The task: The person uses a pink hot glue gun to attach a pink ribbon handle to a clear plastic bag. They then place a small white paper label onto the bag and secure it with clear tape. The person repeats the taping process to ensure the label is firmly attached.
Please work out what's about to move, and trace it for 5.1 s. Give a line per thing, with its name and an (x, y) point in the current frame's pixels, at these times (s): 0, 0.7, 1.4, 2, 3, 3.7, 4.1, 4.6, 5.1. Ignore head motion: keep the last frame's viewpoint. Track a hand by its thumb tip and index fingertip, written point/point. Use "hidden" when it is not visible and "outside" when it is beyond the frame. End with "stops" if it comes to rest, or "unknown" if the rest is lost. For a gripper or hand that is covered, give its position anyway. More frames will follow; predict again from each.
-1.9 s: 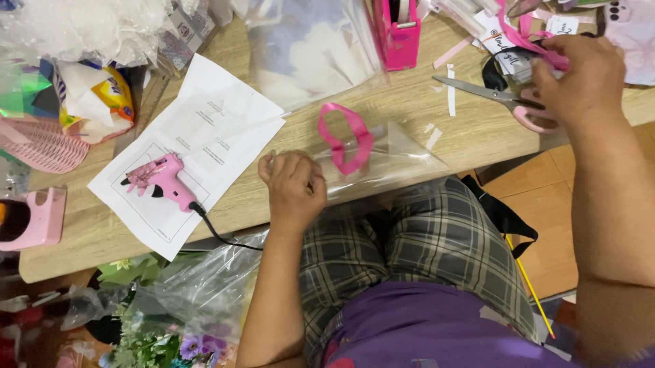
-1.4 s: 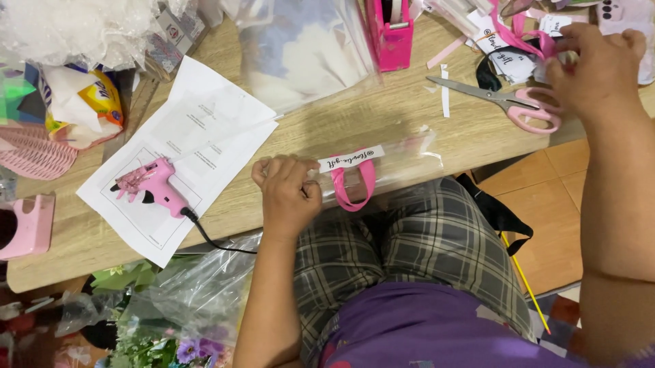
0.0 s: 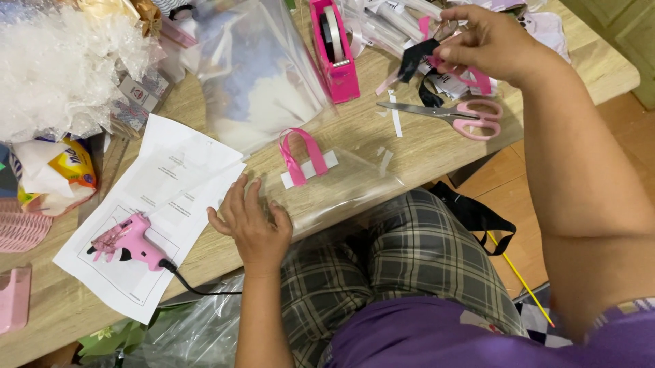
loose pink ribbon: (461, 72) (458, 69) (455, 65) (446, 65) stops
banded stack of white labels: (472, 63) (472, 63) (472, 63) (472, 63) (472, 63) (472, 63) (480, 80) stops
right hand: (448, 50)/(446, 16) (490, 86)/(480, 57) (481, 95)/(479, 56) (491, 77)/(495, 59) (503, 61)/(505, 61) (498, 71)/(493, 50) (486, 80)/(507, 55) (505, 55)/(516, 46) (497, 77)/(496, 80)

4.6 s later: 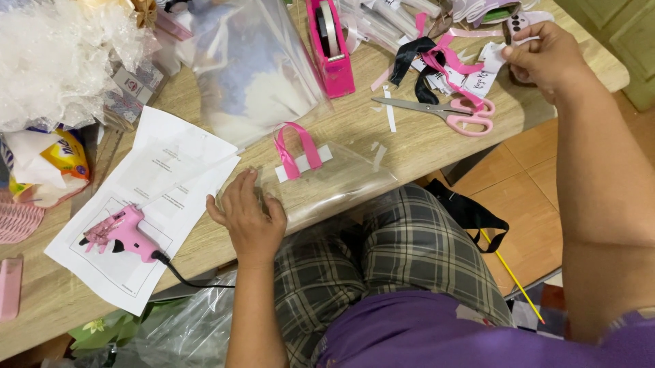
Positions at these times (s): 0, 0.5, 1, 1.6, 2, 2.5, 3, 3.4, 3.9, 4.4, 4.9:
banded stack of white labels: (485, 70) (485, 66) (487, 64) (480, 66) (481, 64) (484, 60) (473, 65) (464, 55) (315, 124) (227, 195) (238, 191)
small white paper scrap: hidden hidden hidden hidden hidden hidden hidden hidden (330, 86) (317, 168) (302, 258)
left hand: (265, 198)/(255, 174) (265, 196)/(256, 172) (265, 195)/(257, 172) (267, 196)/(260, 173) (266, 196)/(259, 173) (267, 196)/(261, 173) (269, 196)/(262, 171) (272, 198)/(266, 175) (287, 206)/(275, 181) (259, 195)/(262, 189) (253, 190)/(261, 190)
right hand: (506, 51)/(518, 41) (498, 72)/(497, 75) (508, 78)/(478, 77) (491, 72)/(486, 60) (490, 84)/(476, 63) (479, 97)/(477, 84) (463, 98)/(461, 84) (492, 32)/(474, 24) (341, 80)/(328, 65) (247, 201)/(230, 199) (305, 241)/(291, 247)

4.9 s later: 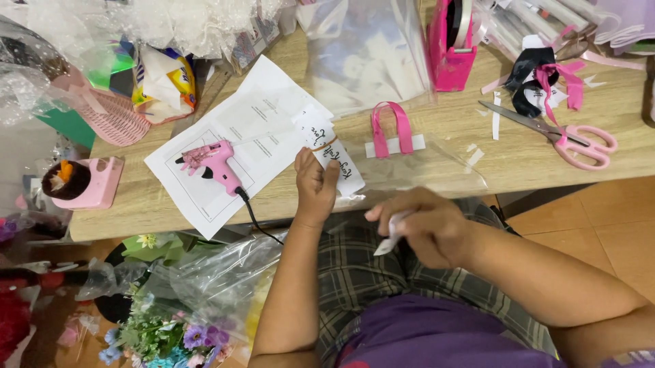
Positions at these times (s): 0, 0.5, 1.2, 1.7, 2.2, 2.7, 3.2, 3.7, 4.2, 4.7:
banded stack of white labels: (331, 155) (342, 155) (618, 78) (596, 77) stops
white label with black script: hidden hidden (643, 114) (385, 156) (390, 151) (392, 145) (394, 141) stops
left hand: (334, 160)/(340, 162) (348, 169)/(355, 161) (361, 170)/(363, 159) (369, 168)/(361, 152) (363, 164)/(362, 166) (359, 159)/(361, 162) (362, 154)/(363, 158) (361, 153)/(363, 154) (398, 165)/(394, 142) (401, 165)/(391, 143)
right hand: (399, 219)/(381, 222) (349, 157)/(358, 149) (636, 66)/(653, 72) (390, 152)/(388, 157) (404, 151)/(402, 157) (417, 143)/(412, 151) (416, 143)/(415, 149) (413, 144)/(411, 149) (412, 143)/(409, 148) (412, 144)/(404, 146)

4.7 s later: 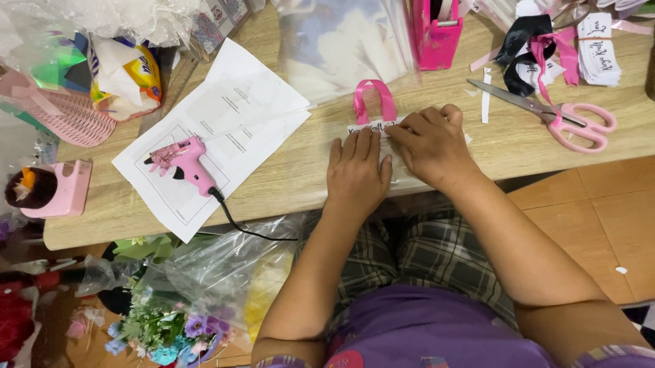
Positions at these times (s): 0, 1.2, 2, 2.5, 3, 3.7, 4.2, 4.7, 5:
left hand: (389, 156)/(377, 131) (395, 155)/(376, 129) (394, 154)/(369, 128) (391, 153)/(366, 126) (372, 150)/(368, 132) (385, 148)/(370, 128) (387, 147)/(374, 126) (386, 147)/(372, 135) (378, 147)/(374, 123)
right hand: (400, 133)/(392, 134) (410, 143)/(388, 122) (407, 140)/(386, 126) (398, 135)/(393, 116) (411, 134)/(395, 122) (409, 135)/(392, 127) (391, 134)/(381, 113) (385, 141)/(379, 133) (408, 134)/(386, 115)

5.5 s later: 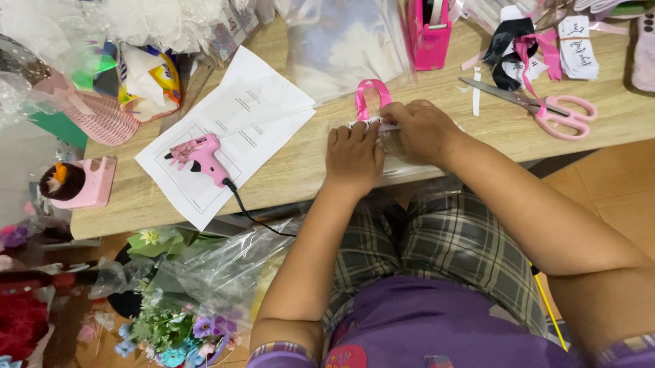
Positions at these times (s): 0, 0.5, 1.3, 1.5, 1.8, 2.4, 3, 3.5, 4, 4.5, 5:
white label with black script: (378, 125) (381, 120) (377, 124) (376, 125) (380, 128) (381, 131) (383, 131) (385, 131) (390, 123) stops
left hand: (380, 143)/(375, 121) (380, 146)/(359, 128) (383, 153)/(367, 127) (384, 156)/(369, 131) (378, 153)/(362, 134) (360, 155)/(352, 132) (359, 138)/(358, 139) (361, 148)/(358, 146) (405, 157)/(394, 131) stops
right hand: (395, 132)/(384, 114) (387, 147)/(404, 122) (374, 168)/(396, 113) (372, 185)/(386, 126) (391, 154)/(408, 129) (412, 135)/(416, 122) (413, 137)/(418, 123) (420, 132)/(424, 117) (435, 114)/(436, 106) (448, 15)/(450, 27) (432, 17)/(444, 26)

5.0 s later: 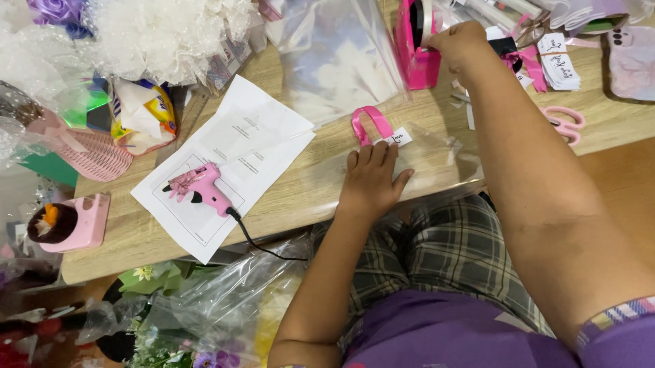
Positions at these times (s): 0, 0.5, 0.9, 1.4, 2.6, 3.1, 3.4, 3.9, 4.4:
piece of clear tape: hidden (426, 48) (429, 54) (430, 53) (403, 127) (402, 141) (400, 138) (396, 137) (396, 132)
left hand: (411, 172)/(393, 145) (412, 173)/(393, 146) (411, 172)/(393, 146) (410, 173)/(393, 146) (401, 168)/(390, 144) (396, 143)/(396, 140) (393, 139)/(390, 139) (389, 133)/(386, 137) (396, 134)/(392, 136)
right hand: (422, 40)/(435, 48) (437, 45)/(435, 49) (432, 60)/(431, 63) (435, 64)/(434, 64) (407, 134)/(408, 138) (406, 142)/(405, 142) (403, 139)/(403, 141) (402, 143)/(402, 114) (399, 136)/(399, 128)

